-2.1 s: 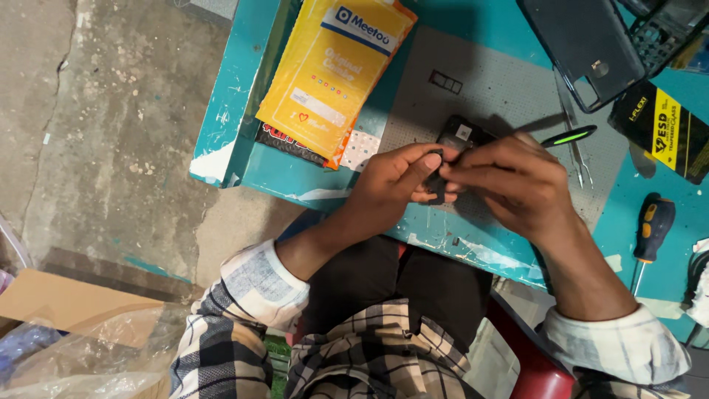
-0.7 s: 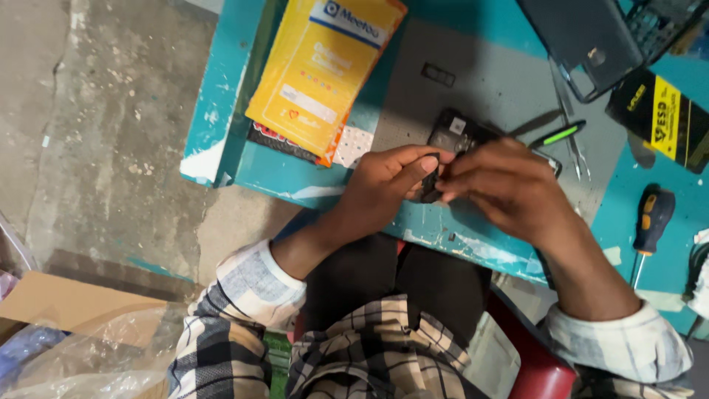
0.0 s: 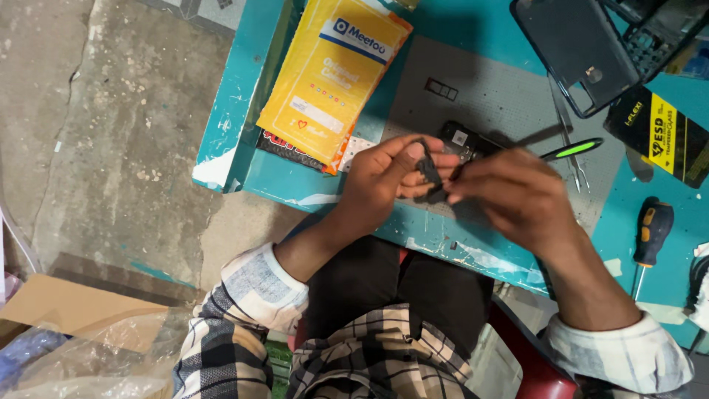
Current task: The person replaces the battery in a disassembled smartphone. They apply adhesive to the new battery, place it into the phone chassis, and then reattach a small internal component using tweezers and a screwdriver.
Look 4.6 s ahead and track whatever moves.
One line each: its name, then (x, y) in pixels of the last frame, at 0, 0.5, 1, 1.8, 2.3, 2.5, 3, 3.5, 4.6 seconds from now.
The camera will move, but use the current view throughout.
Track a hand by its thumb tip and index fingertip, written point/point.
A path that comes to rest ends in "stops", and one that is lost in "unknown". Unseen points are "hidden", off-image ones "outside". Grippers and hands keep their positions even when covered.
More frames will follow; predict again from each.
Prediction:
small black phone speaker module: (429, 167) (430, 161) (396, 155) (426, 189) (420, 200) (420, 197) (420, 187) (435, 214) (514, 177)
green and black cleaning brush: (548, 155) hidden hidden (559, 144) (603, 140) (627, 143) (685, 151) stops
left hand: (414, 146)/(439, 145) (412, 146)/(433, 135) (386, 122)/(434, 135) (427, 158)/(460, 183) (430, 167)/(460, 194) (430, 180)/(456, 188) (428, 205)/(411, 186) (433, 203)/(446, 182) (450, 211)/(443, 173)
right hand: (468, 198)/(451, 194) (531, 143)/(532, 132) (511, 155)/(504, 144) (470, 175)/(450, 171) (513, 156)/(496, 150) (621, 129)/(611, 119) (476, 208)/(485, 177) (439, 222)/(447, 173) (579, 164)/(494, 168)

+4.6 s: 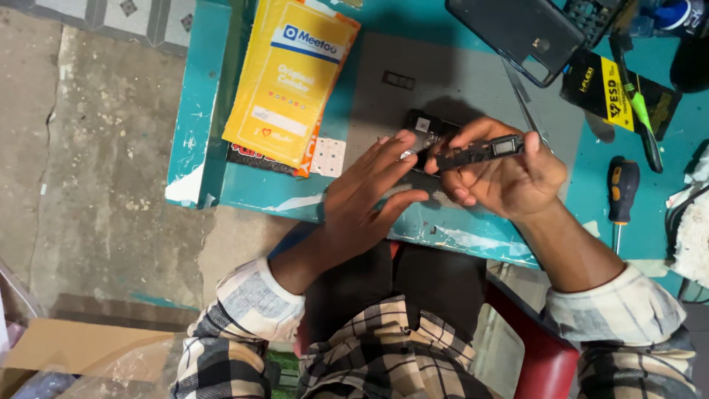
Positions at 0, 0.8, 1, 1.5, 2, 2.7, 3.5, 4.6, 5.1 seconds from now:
small black phone speaker module: (479, 153) (438, 185) (437, 188) (400, 191) (401, 192) (523, 172) (514, 173) stops
left hand: (424, 195)/(409, 157) (421, 191)/(430, 178) (420, 193)/(429, 184) (393, 186)/(405, 186) (392, 189)/(415, 179) (411, 180)/(420, 172) (417, 192)/(426, 178) (419, 210)/(429, 193) (408, 194)/(420, 167)
right hand: (537, 132)/(459, 147) (466, 146)/(432, 205) (463, 145)/(439, 204) (404, 231)/(405, 177) (409, 242)/(406, 184) (512, 208)/(530, 165) (506, 210)/(517, 173) (504, 207)/(517, 182) (506, 206)/(515, 191)

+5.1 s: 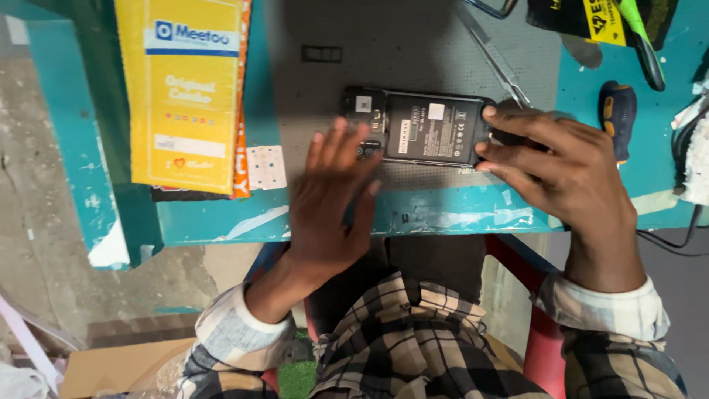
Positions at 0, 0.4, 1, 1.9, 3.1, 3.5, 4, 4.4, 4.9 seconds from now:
black and orange screwdriver: (617, 131) (617, 131) (643, 128) (634, 122) (656, 120) (645, 134) (633, 148) (592, 143) (522, 170)
left hand: (368, 185)/(374, 153) (356, 176)/(344, 134) (332, 180)/(333, 150) (678, 159)/(673, 157) (688, 132)/(704, 127) outside (306, 128)/(319, 127) (343, 164)/(347, 156) (398, 215)/(389, 196)
right hand: (482, 170)/(489, 151) (452, 177)/(485, 162) (554, 133)/(586, 120) (558, 150)/(611, 100) (576, 149)/(634, 105) (565, 154)/(592, 121) (622, 165)/(625, 142) (580, 146)/(598, 133) (511, 193)/(554, 143)

